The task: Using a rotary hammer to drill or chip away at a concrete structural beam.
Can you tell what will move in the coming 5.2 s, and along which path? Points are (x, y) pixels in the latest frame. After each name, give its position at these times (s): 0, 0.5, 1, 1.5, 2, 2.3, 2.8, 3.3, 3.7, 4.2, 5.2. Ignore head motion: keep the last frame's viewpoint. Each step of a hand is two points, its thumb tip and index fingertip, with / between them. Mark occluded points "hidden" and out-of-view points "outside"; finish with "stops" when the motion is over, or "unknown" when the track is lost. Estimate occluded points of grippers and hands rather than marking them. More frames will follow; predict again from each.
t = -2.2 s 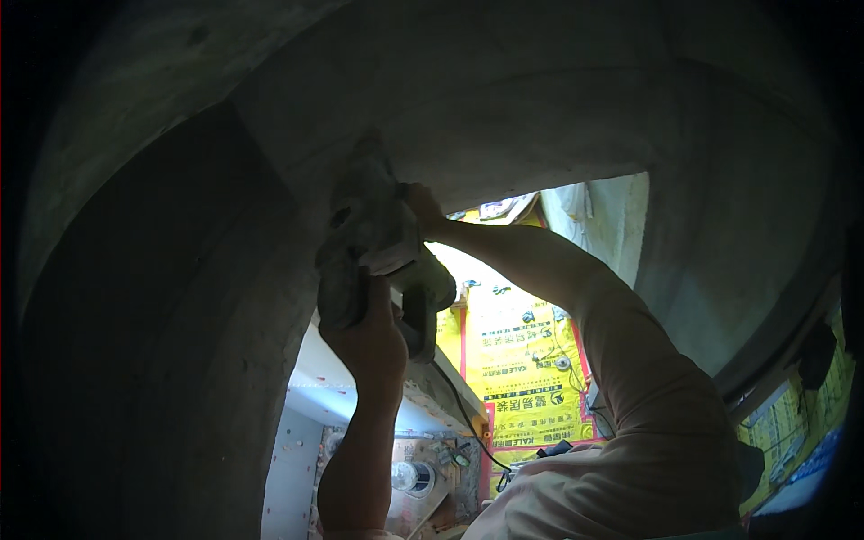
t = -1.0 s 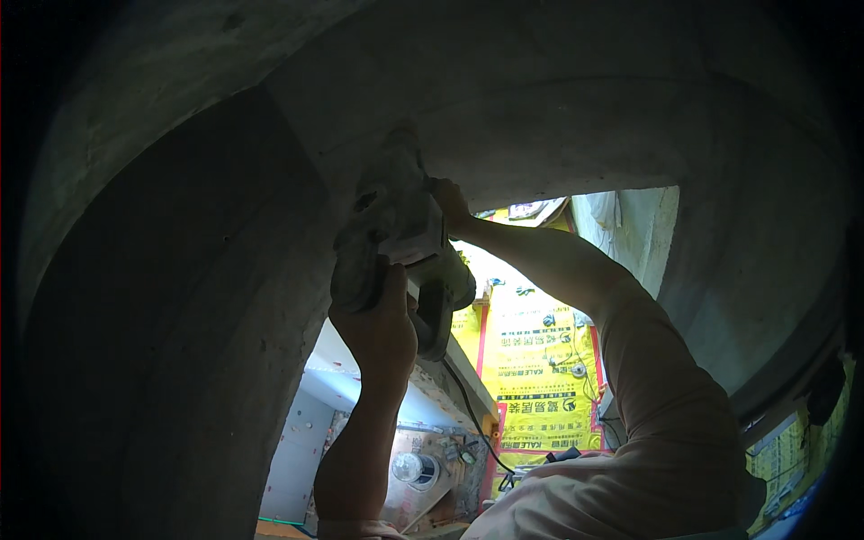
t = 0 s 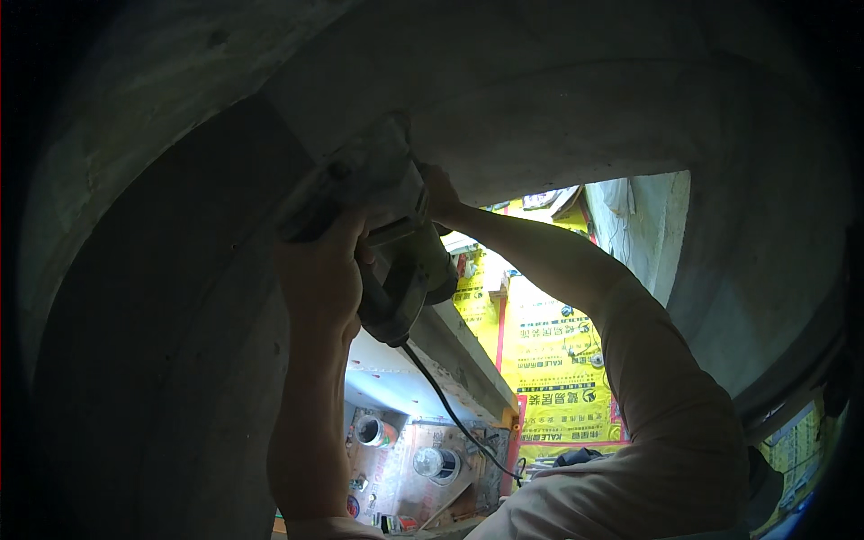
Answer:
green and grey corded rotary hammer: (381, 213) (375, 209) (376, 209) (380, 201) (396, 207) (406, 240) (510, 232) (549, 205) (542, 200) (541, 204) (543, 187)
left hand: (370, 210)/(359, 201) (364, 206)/(359, 201) (363, 210)/(357, 204) (367, 195)/(365, 193) (377, 205)/(370, 205) (420, 267)/(395, 248) (566, 291)/(544, 269) (627, 255)/(610, 243) (623, 243)/(605, 232) (619, 249)/(589, 236) (623, 206)/(606, 184)
right hand: (397, 190)/(410, 177) (397, 188)/(408, 174) (395, 188)/(407, 176) (405, 180)/(411, 171) (414, 183)/(420, 174) (417, 210)/(427, 195) (514, 174)/(506, 175) (536, 161)/(530, 157) (539, 157)/(531, 157) (532, 161)/(527, 160) (515, 165)/(520, 152)

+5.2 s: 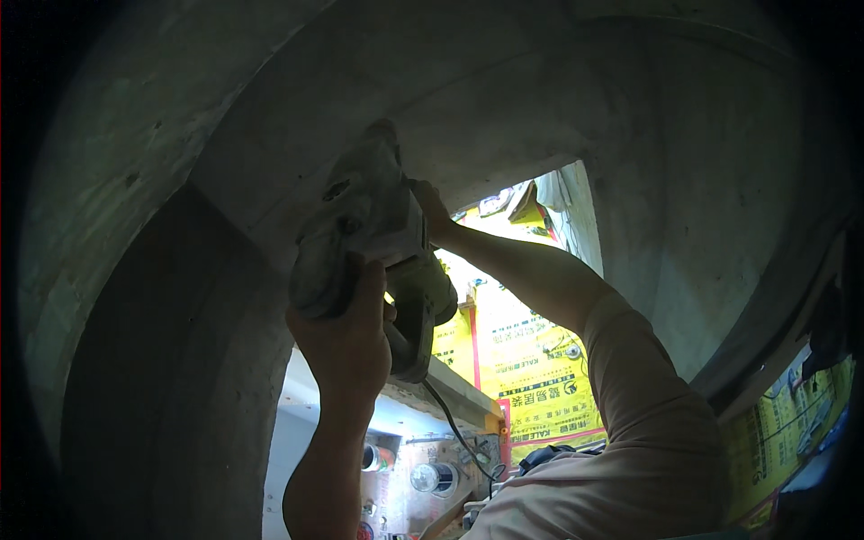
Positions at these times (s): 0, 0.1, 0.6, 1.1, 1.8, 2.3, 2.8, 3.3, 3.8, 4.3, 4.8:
green and grey corded rotary hammer: (381, 236) (380, 232) (387, 227) (381, 223) (376, 216) (372, 215) (380, 205) (371, 227) (404, 321) (488, 399) (478, 417)
left hand: (378, 263)/(363, 248) (382, 257)/(368, 241) (385, 243)/(373, 232) (386, 228)/(374, 219) (381, 218)/(380, 221) (368, 213)/(369, 222) (377, 206)/(366, 206) (359, 238)/(344, 225) (456, 325)/(438, 303) (491, 385)/(484, 376) (468, 392)/(470, 389)
right hand: (382, 210)/(392, 194) (380, 209)/(390, 194) (383, 203)/(394, 189) (387, 195)/(395, 183) (382, 193)/(392, 179) (379, 190)/(390, 177) (387, 186)/(394, 173) (384, 196)/(393, 185) (438, 276)/(435, 270) (498, 427)/(499, 428) (459, 379)/(459, 394)

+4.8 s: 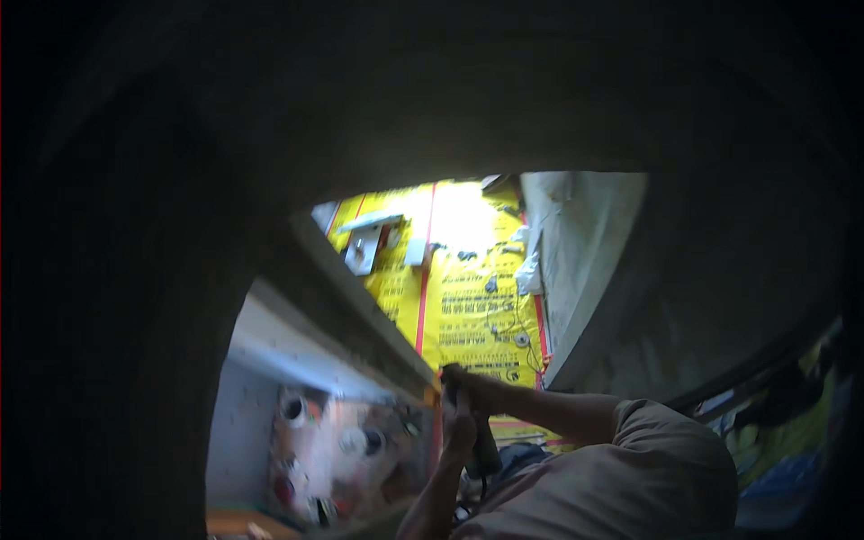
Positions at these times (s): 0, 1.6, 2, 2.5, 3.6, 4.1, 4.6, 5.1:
green and grey corded rotary hammer: (467, 416) (472, 443) (729, 308) (760, 240) (748, 214) (754, 206) (766, 198) (777, 197)
left hand: (461, 387)/(458, 380) (473, 415)/(468, 377) (659, 257)/(647, 250) (709, 189)/(692, 185) (706, 175)/(696, 161) (708, 166)/(702, 154) (723, 163)/(722, 148) (737, 168)/(735, 150)
right hand: (453, 371)/(449, 387) (517, 493)/(523, 462) (793, 392)/(792, 365) (825, 317)/(822, 291) (816, 266)/(812, 256) (824, 259)/(814, 267) (833, 250)/(824, 254) (837, 248)/(829, 251)

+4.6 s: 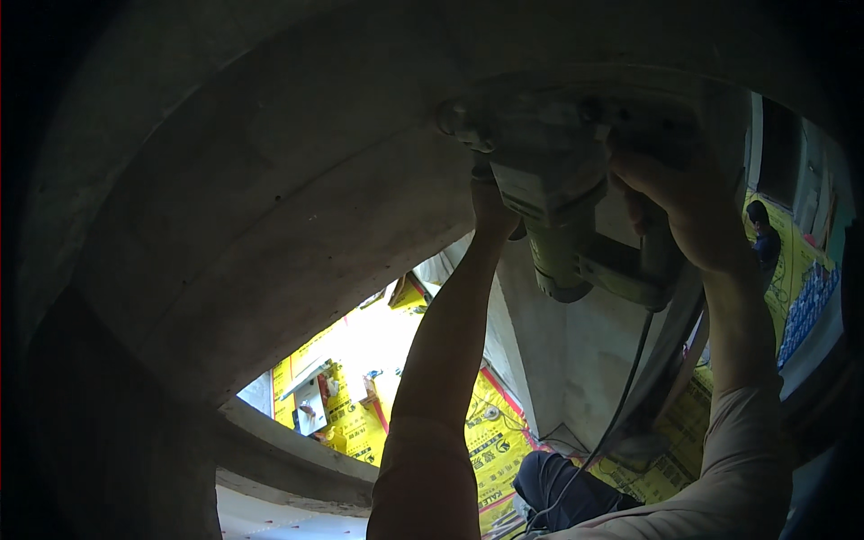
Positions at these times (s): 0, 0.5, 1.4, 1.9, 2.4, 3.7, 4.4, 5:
green and grey corded rotary hammer: (556, 173) (563, 163) (549, 172) (537, 176) (529, 174) (523, 174) (518, 201) (631, 181)
left hand: (521, 170)/(516, 157) (533, 165)/(525, 151) (522, 165)/(512, 148) (513, 168)/(508, 154) (496, 168)/(497, 153) (499, 171)/(484, 152) (463, 205)/(466, 193) (561, 183)/(553, 177)
right hand: (617, 159)/(617, 171) (619, 153)/(620, 163) (596, 161)/(601, 175) (580, 170)/(589, 180) (569, 165)/(575, 175) (554, 152)/(561, 164) (583, 177)/(584, 191) (715, 160)/(703, 159)

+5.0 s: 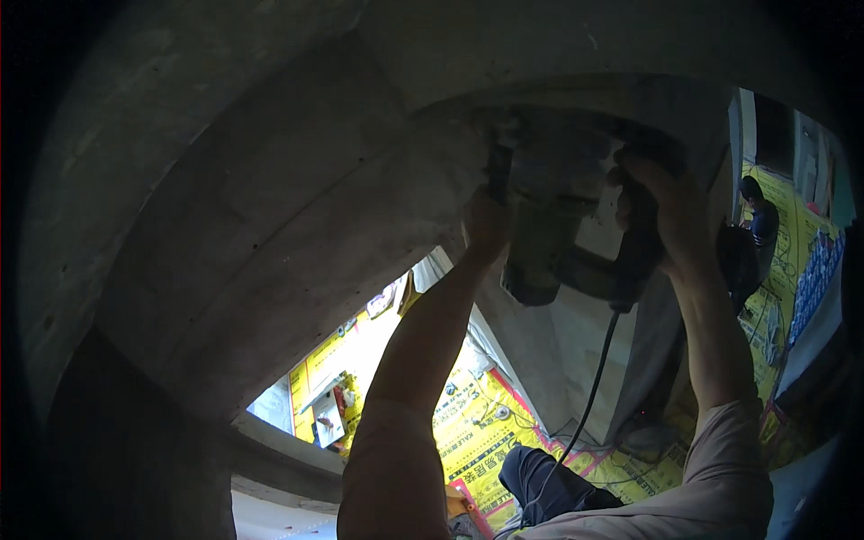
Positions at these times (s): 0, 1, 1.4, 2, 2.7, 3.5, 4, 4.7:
green and grey corded rotary hammer: (560, 189) (560, 150) (569, 144) (567, 143) (554, 139) stops
left hand: (504, 196)/(498, 190) (506, 174)/(500, 168) (513, 170)/(508, 164) (512, 169)/(505, 162) (513, 164)/(503, 163) (536, 163)/(531, 168) (528, 164)/(523, 164) (531, 165)/(526, 163)
right hand: (630, 157)/(622, 157) (611, 109)/(608, 113) (620, 103)/(616, 109) (630, 112)/(626, 117) (599, 101)/(597, 109) (594, 100)/(593, 119) stops

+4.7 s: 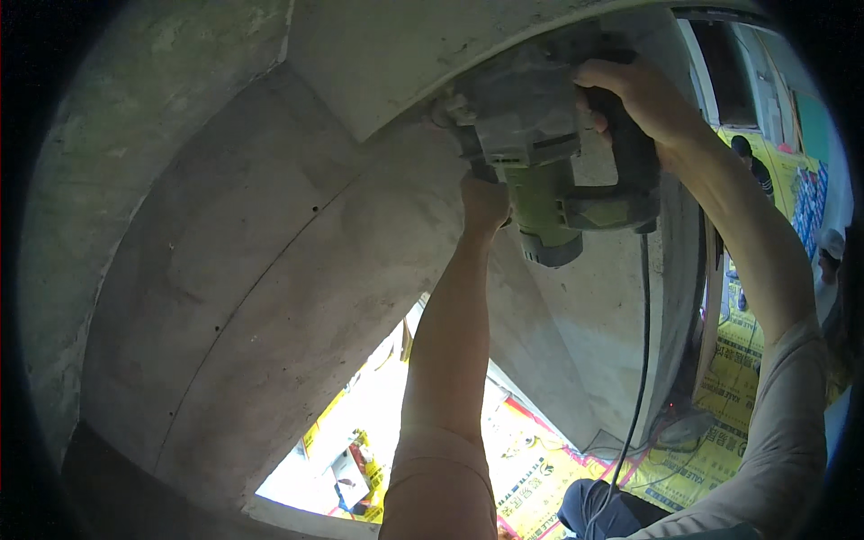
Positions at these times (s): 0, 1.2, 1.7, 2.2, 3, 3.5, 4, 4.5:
green and grey corded rotary hammer: (537, 146) (528, 149) (525, 144) (522, 142) (520, 143) (522, 144) (521, 144) (512, 146)
left hand: (512, 180)/(506, 178) (507, 173)/(501, 170) (512, 167)/(506, 168) (505, 173)/(499, 165) (511, 170)/(503, 163) (506, 173)/(504, 168) (509, 175)/(504, 166) (491, 200)/(478, 192)
right hand: (578, 76)/(583, 101) (559, 82)/(569, 110) (560, 74)/(569, 98) (552, 78)/(559, 97) (547, 84)/(554, 104) (548, 90)/(550, 102) (549, 85)/(556, 105) (552, 72)/(555, 89)

